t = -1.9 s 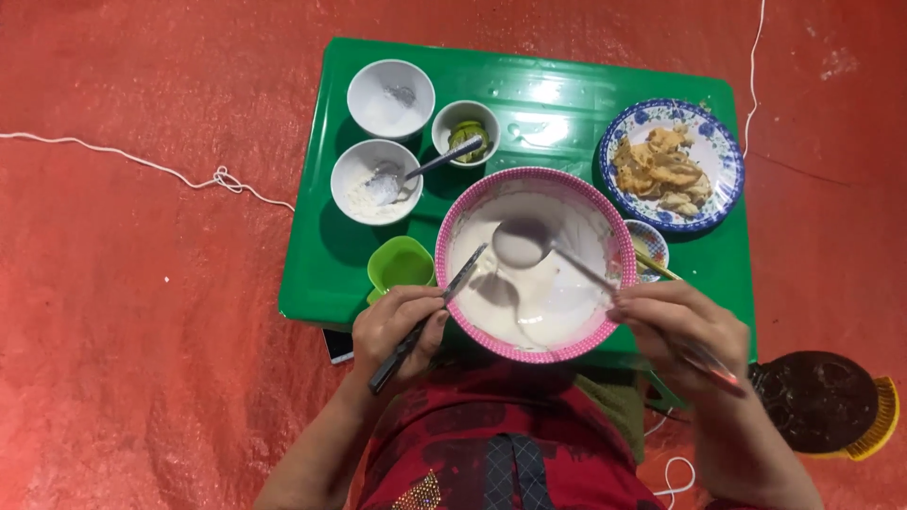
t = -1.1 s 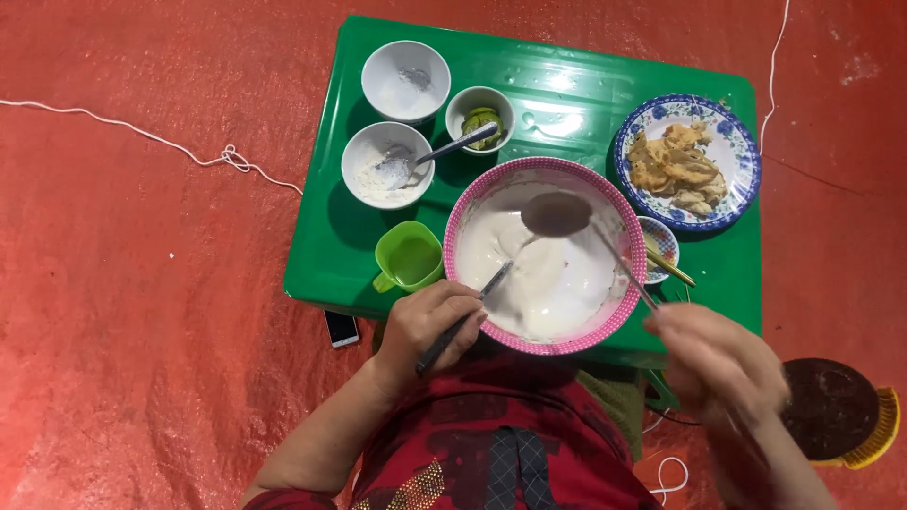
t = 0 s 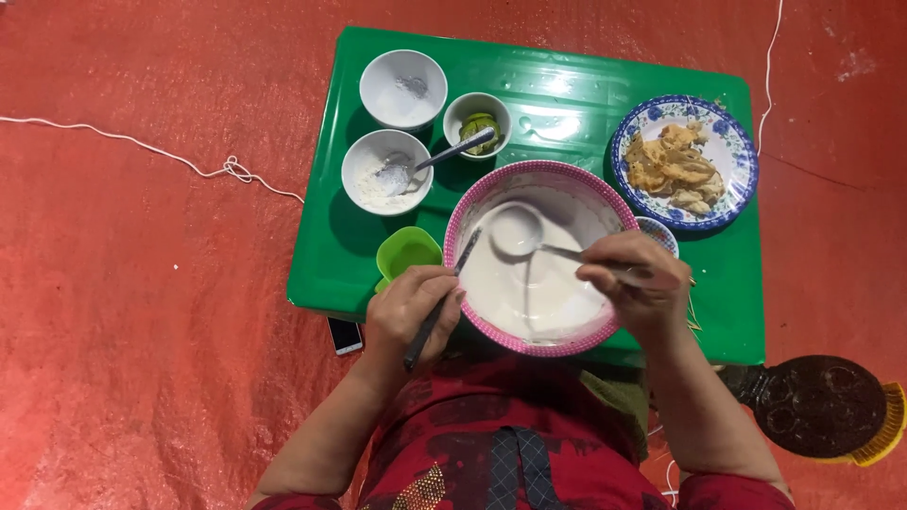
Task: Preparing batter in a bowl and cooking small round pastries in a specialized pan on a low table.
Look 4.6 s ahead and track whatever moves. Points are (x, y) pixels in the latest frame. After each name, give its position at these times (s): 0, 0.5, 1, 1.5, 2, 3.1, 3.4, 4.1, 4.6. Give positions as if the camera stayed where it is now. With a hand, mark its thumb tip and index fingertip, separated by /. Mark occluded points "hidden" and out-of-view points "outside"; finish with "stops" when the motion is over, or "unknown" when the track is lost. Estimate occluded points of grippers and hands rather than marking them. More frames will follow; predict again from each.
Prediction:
metal ladle: (574, 255) (628, 249) (562, 272) (580, 238) (635, 307) (615, 256) (573, 272) (579, 242) (640, 305)
black chopsticks: (442, 297) (458, 322) (474, 344) (462, 323) (449, 298) (468, 308) (486, 350) (479, 335) (462, 307)
left hand: (460, 290)/(456, 288) (477, 319)/(476, 311) (496, 340)/(495, 338) (483, 320)/(484, 314) (465, 293)/(462, 284) (482, 300)/(481, 297) (508, 344)/(507, 341) (500, 333)/(501, 331) (479, 306)/(476, 300)
right hand: (577, 275)/(584, 268) (642, 234)/(648, 236) (564, 242)/(572, 255) (592, 239)/(595, 241) (652, 292)/(653, 299) (619, 249)/(628, 251) (589, 262)/(591, 272) (601, 241)/(598, 252) (661, 287)/(663, 293)

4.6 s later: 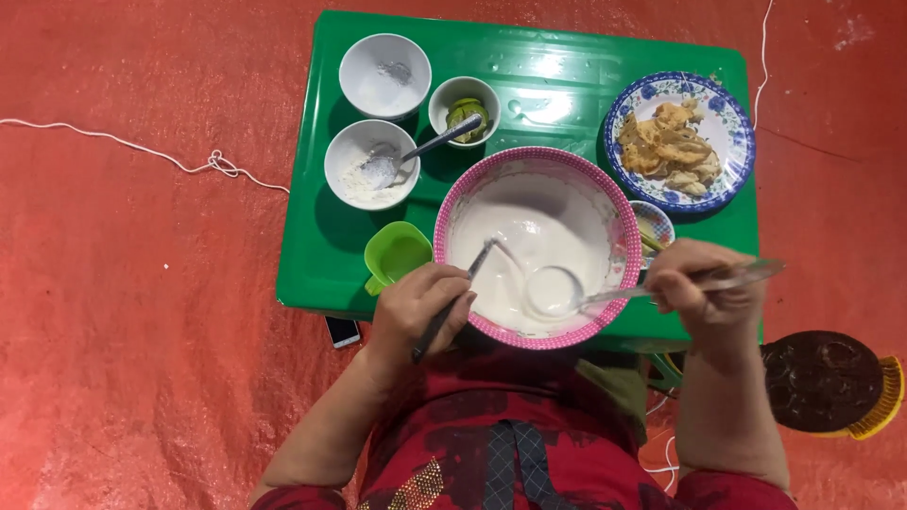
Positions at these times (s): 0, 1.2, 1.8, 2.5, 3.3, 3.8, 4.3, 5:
metal ladle: (635, 292) (661, 264) (696, 265) (558, 251) (621, 330) (564, 242) (616, 305) (605, 287)
black chopsticks: (453, 297) (446, 296) (452, 296) (426, 307) (413, 298) (424, 293) stops
left hand: (471, 296)/(467, 290) (461, 293)/(456, 285) (467, 292)/(462, 288) (447, 298)/(446, 294) (429, 290)/(423, 282) (439, 285)/(434, 277) stops
right hand: (656, 273)/(658, 279) (722, 336)/(729, 308) (711, 480)/(729, 451) (535, 290)/(523, 272) (654, 403)/(615, 379) (584, 291)/(572, 280) (616, 362)/(622, 339) (636, 321)/(624, 314)

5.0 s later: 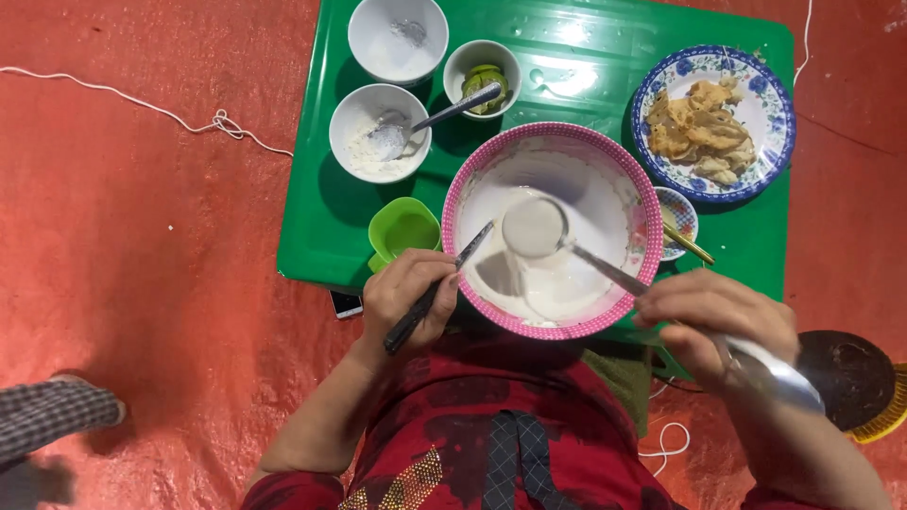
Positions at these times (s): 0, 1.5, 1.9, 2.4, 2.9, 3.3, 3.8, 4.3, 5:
metal ladle: (631, 283) (595, 275) (489, 291) stops
black chopsticks: (439, 285) (455, 287) (481, 280) (495, 292) (490, 291) (478, 286) (455, 270) (425, 256) (421, 254)
wooden toothpick: hidden hidden hidden hidden (650, 282) (660, 285) (723, 369) (641, 360) (636, 363)
left hand: (456, 277)/(453, 270) (476, 275)/(475, 273) (497, 283)/(495, 276) (515, 303)/(513, 294) (504, 324)/(520, 307) (486, 327)/(505, 308) (456, 323)/(468, 308) (421, 309)/(434, 302) (419, 308)/(425, 300)
right hand: (664, 327)/(650, 316) (609, 295)/(600, 292) (579, 345)/(556, 325) (687, 305)/(690, 300) (659, 291)/(662, 294) (681, 295)/(688, 299) (725, 384)/(732, 375) (639, 367)/(637, 367) (637, 366)/(641, 366)

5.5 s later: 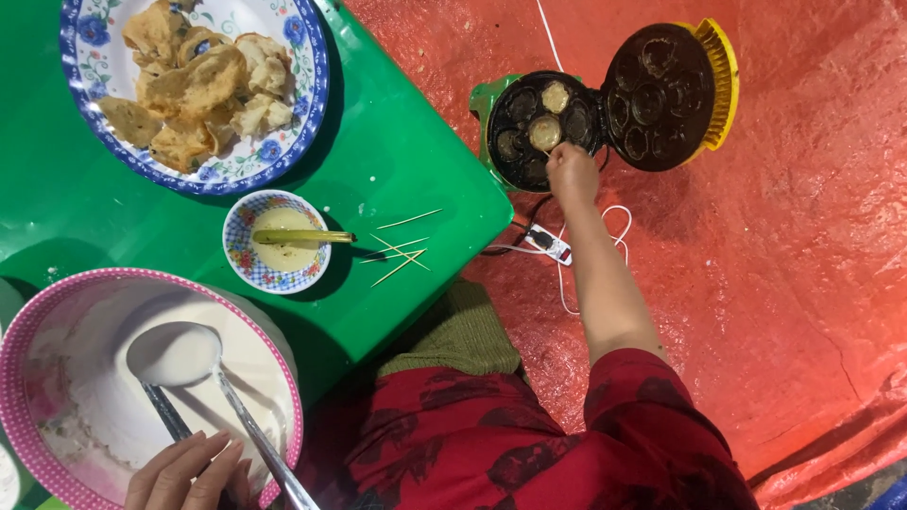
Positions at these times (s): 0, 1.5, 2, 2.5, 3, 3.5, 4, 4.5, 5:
right hand: (556, 159)/(556, 161) (561, 154)/(559, 157) (558, 148)/(559, 149) (549, 160)/(551, 161) (549, 150)/(545, 144) (543, 147)/(543, 147) (541, 144)/(543, 145) (537, 143)/(538, 143) (541, 149)/(541, 152)

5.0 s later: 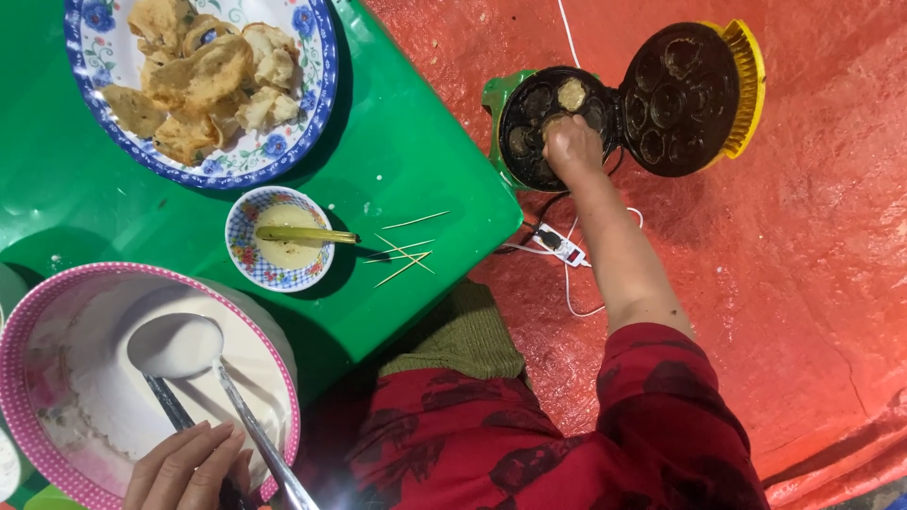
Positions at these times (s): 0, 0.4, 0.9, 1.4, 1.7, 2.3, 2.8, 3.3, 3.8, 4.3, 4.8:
left hand: (247, 454)/(238, 441) (246, 452)/(238, 442) (244, 455)/(238, 445) (246, 456)/(238, 451) (247, 458)/(239, 451) (245, 455)/(237, 451) (249, 455)/(240, 454) stops
right hand: (555, 147)/(555, 151) (570, 129)/(569, 126) (588, 114)/(584, 113) (573, 114)/(574, 116) (564, 119)/(573, 113) (595, 107)/(589, 111) (603, 93)/(601, 101) (601, 95)/(590, 99) (598, 100)/(586, 99) (601, 101)/(596, 106) (595, 103)/(594, 107)

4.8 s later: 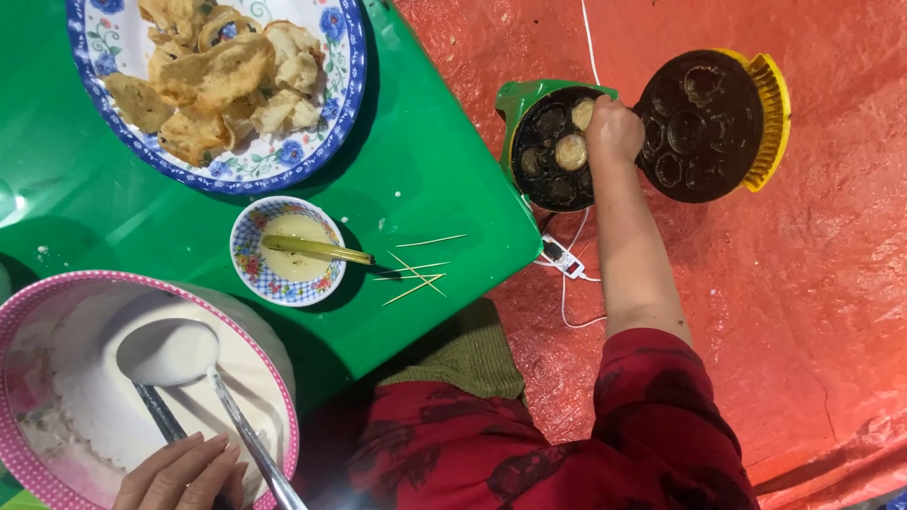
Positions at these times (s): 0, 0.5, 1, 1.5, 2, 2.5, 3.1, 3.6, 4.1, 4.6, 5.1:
left hand: (238, 457)/(231, 459) (243, 457)/(235, 456) (242, 462)/(236, 457) (242, 463)/(235, 458) (241, 461)/(235, 460) (243, 464)/(237, 460) (243, 464)/(237, 458) (245, 466)/(238, 454) (241, 468)/(235, 455) (237, 472)/(232, 461) (236, 475)/(231, 463)
right hand: (608, 111)/(607, 115) (620, 116)/(608, 116) (623, 112)/(612, 102) (601, 110)/(599, 111) (601, 112)/(600, 117) (603, 116)/(601, 119) (608, 112)/(609, 112) (602, 116)/(613, 113) (606, 116)/(614, 112) (595, 124)/(602, 114) (601, 120)/(598, 124)

